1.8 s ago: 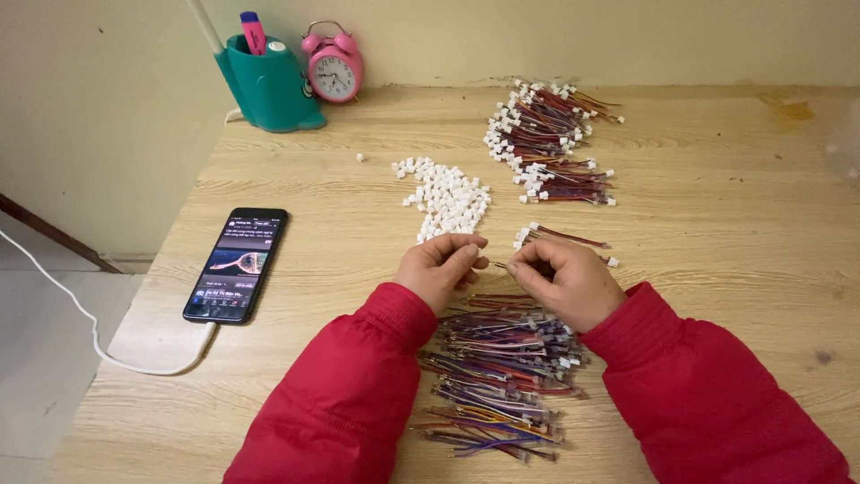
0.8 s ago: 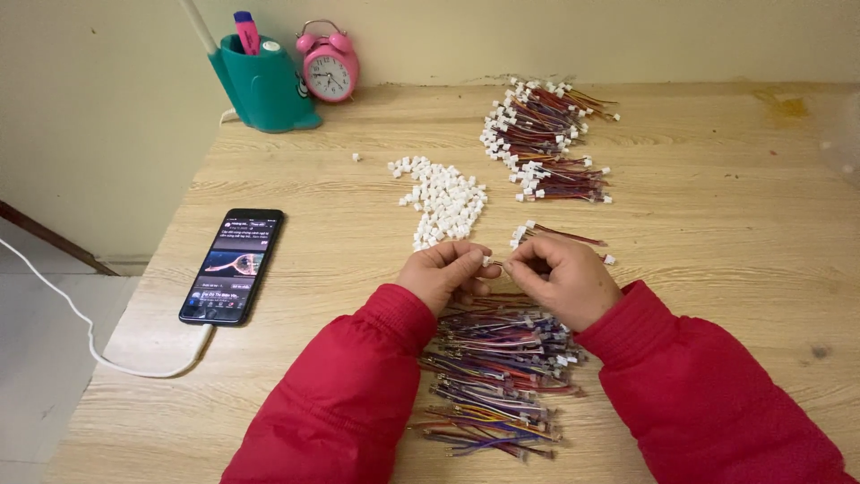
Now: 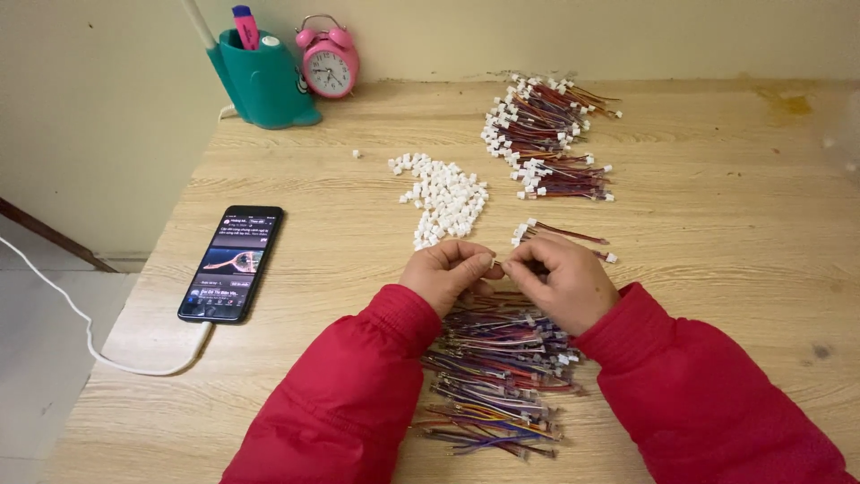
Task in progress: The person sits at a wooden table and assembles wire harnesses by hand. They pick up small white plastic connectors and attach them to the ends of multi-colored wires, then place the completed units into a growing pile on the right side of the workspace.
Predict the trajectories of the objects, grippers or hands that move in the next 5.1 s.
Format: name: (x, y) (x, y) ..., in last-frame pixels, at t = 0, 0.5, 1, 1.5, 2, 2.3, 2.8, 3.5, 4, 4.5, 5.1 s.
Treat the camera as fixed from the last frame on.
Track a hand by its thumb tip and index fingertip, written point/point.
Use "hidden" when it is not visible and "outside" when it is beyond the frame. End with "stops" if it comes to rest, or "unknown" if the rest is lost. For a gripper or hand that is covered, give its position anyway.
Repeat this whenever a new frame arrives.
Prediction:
thin reddish-brown wire pair: (501, 263) (540, 246) hidden hidden hidden hidden hidden hidden hidden hidden hidden
small white plastic connector: (493, 262) (516, 244) (517, 247) (517, 247) hidden hidden hidden hidden hidden hidden hidden
thin orange-brown wire pair: hidden (511, 291) (494, 292) (492, 277) (493, 271) (492, 263) (491, 259) (499, 258) stops
small white plastic connector: hidden hidden hidden hidden hidden hidden hidden hidden (438, 258) (473, 257) (487, 264)
left hand: (489, 258)/(489, 256) (438, 251)/(439, 242) (443, 268)/(434, 255) (467, 260)/(463, 254) (468, 267)/(468, 264) (470, 259)/(472, 258) (480, 258)/(479, 257) (436, 264)/(434, 253) (451, 264)/(444, 253) (469, 261)/(480, 248) (490, 263)/(487, 256)
right hand: (506, 264)/(510, 266) (543, 241)/(549, 239) (504, 294)/(508, 287) (509, 285)/(519, 279) (507, 277)/(511, 273) (506, 270)/(503, 268) (499, 264)/(496, 259) (505, 257)/(502, 259) (504, 260)/(501, 258) (502, 261)/(497, 263) (503, 263)/(498, 265)

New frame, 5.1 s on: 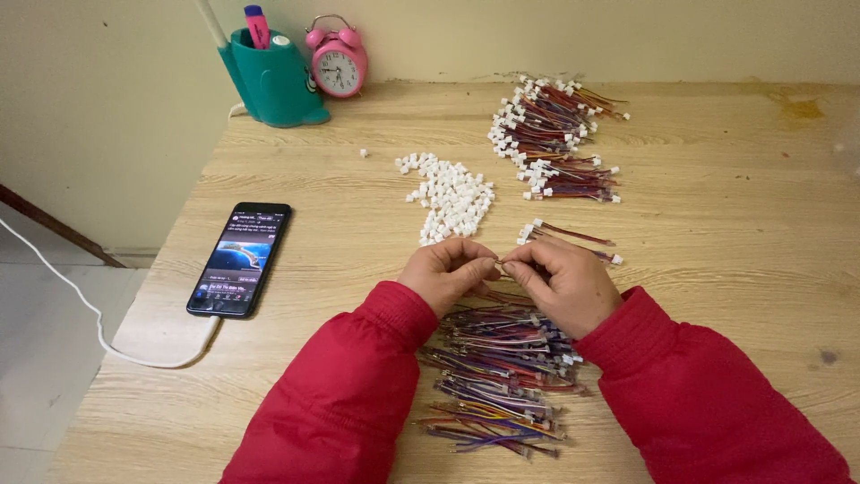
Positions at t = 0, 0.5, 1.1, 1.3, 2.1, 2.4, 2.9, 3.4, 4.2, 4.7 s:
left hand: (496, 263)/(494, 256) (488, 260)/(487, 263) (487, 254)/(486, 257) (479, 251)/(486, 244) (489, 258)/(492, 251) (491, 255)/(492, 249) (492, 255)/(492, 253) (480, 249)/(486, 242) (483, 251)/(488, 243) (488, 254)/(491, 245)

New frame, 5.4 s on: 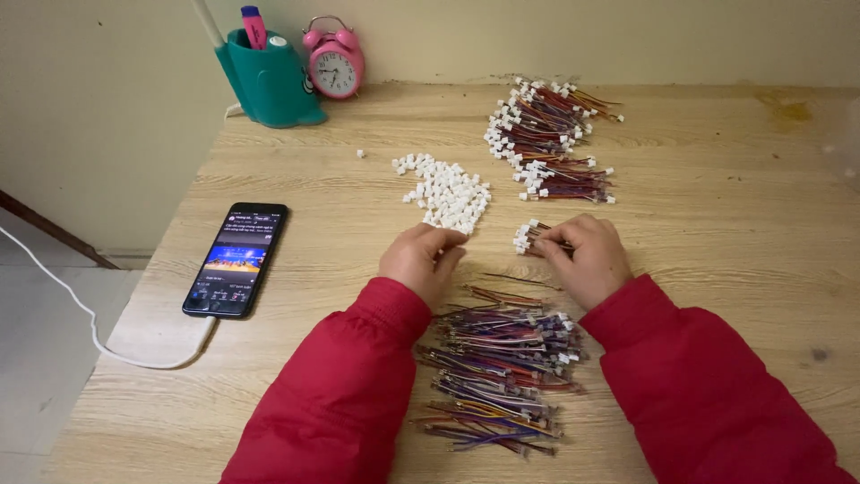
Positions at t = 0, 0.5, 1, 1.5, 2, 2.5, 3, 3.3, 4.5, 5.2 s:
thin dark brown wire pair: (519, 280) (505, 276) (508, 266) (503, 269) (499, 269) (498, 263) (500, 265) (501, 264) (496, 271) (496, 274)
left hand: (459, 249)/(462, 240) (468, 262)/(472, 255) (476, 263)/(476, 249) (478, 263)/(477, 258) (488, 267)/(486, 266) (494, 268)/(491, 263) (430, 235)/(434, 224) (434, 258)/(436, 248) (488, 279)/(484, 258) (488, 284)/(487, 262)
right hand: (540, 245)/(545, 242) (520, 278)/(524, 272) (522, 266)/(528, 266) (519, 269)/(524, 269) (506, 268)/(507, 271) (507, 264)/(507, 267) (510, 265)/(510, 268) (511, 263)/(509, 268) (504, 273)/(505, 272) (503, 279)/(507, 280)

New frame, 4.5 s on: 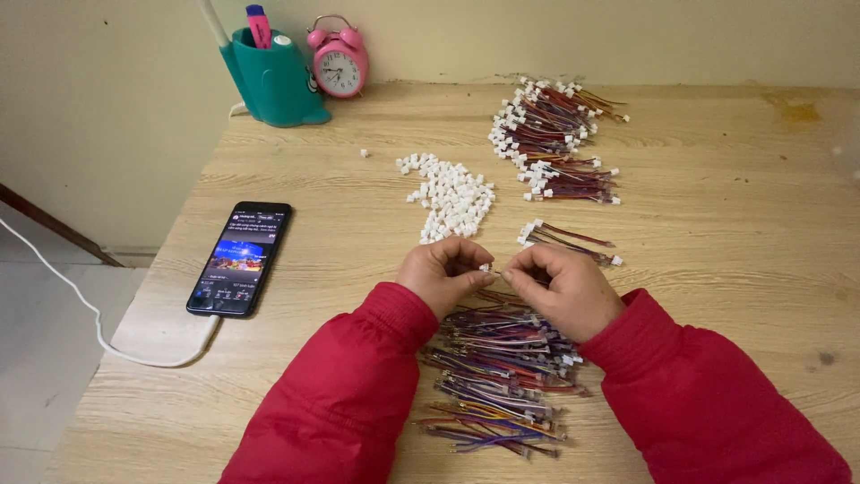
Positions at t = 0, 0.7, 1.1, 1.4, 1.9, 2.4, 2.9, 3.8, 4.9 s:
left hand: (492, 279)/(488, 258) (492, 285)/(491, 263) (493, 285)/(493, 265) (492, 284)/(495, 265) (493, 274)/(497, 261) (444, 244)/(448, 231) (429, 241)/(428, 235) (443, 260)/(442, 247) (463, 261)/(460, 248)

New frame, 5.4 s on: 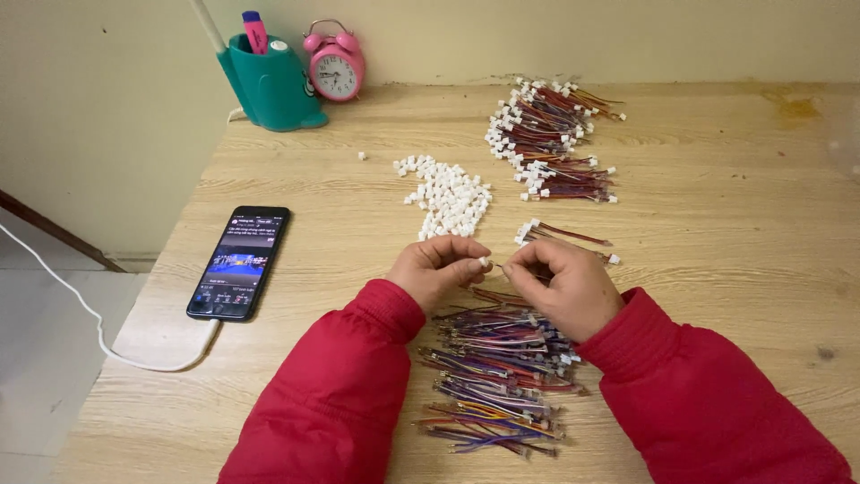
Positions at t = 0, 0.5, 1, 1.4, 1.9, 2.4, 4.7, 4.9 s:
thin dark brown wire pair: (501, 266) (499, 270) (500, 272) (502, 271) (541, 246) (545, 247) hidden hidden
small white plastic connector: (484, 262) (485, 268) (488, 271) (494, 271) (522, 249) (528, 250) hidden hidden
left hand: (483, 267)/(484, 253) (482, 269)/(486, 256) (487, 273)/(489, 259) (490, 272)/(492, 259) (358, 271)/(345, 246) (252, 275)/(237, 257) unknown
right hand: (508, 268)/(510, 269) (508, 271)/(511, 274) (506, 272)/(512, 277) (507, 271)/(508, 272) (546, 244)/(549, 237) (542, 253)/(548, 242) (542, 267)/(536, 258) (544, 269)/(535, 259)

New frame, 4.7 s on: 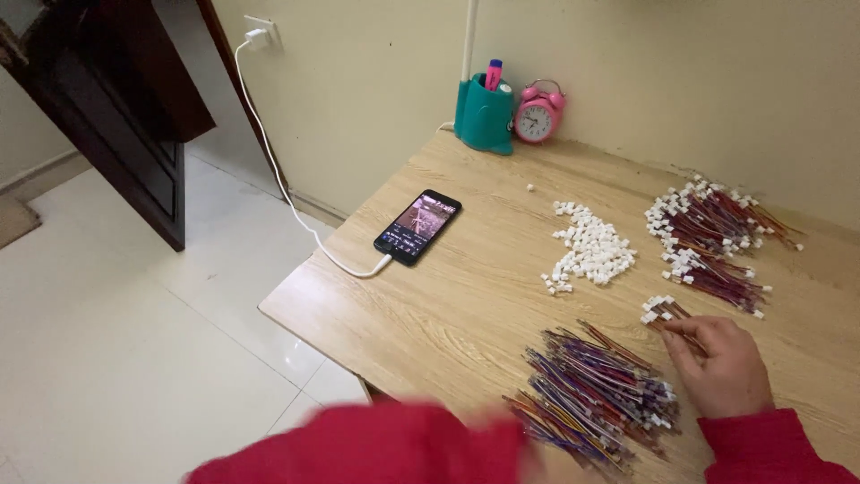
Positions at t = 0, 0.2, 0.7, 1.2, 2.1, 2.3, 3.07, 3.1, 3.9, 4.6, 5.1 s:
small bunch of wires with white connectors: (679, 317) (679, 317) (679, 317) (679, 317) (679, 317) (679, 317) (695, 314) (695, 313) (692, 292) (699, 300) (699, 300)
bundle of multicolored bare wires: (595, 395) (595, 395) (595, 395) (595, 395) (595, 395) (595, 395) (595, 395) (595, 395) (627, 400) (608, 382) (608, 382)
right hand: (669, 335)/(664, 326) (669, 339)/(661, 328) (661, 345)/(659, 336) (663, 345)/(662, 338) (663, 345)/(661, 336) (645, 333)/(644, 322) (685, 341)/(696, 326) (683, 341)/(693, 327) (683, 305)/(687, 296) (629, 337)/(635, 329) (639, 327)/(646, 327)

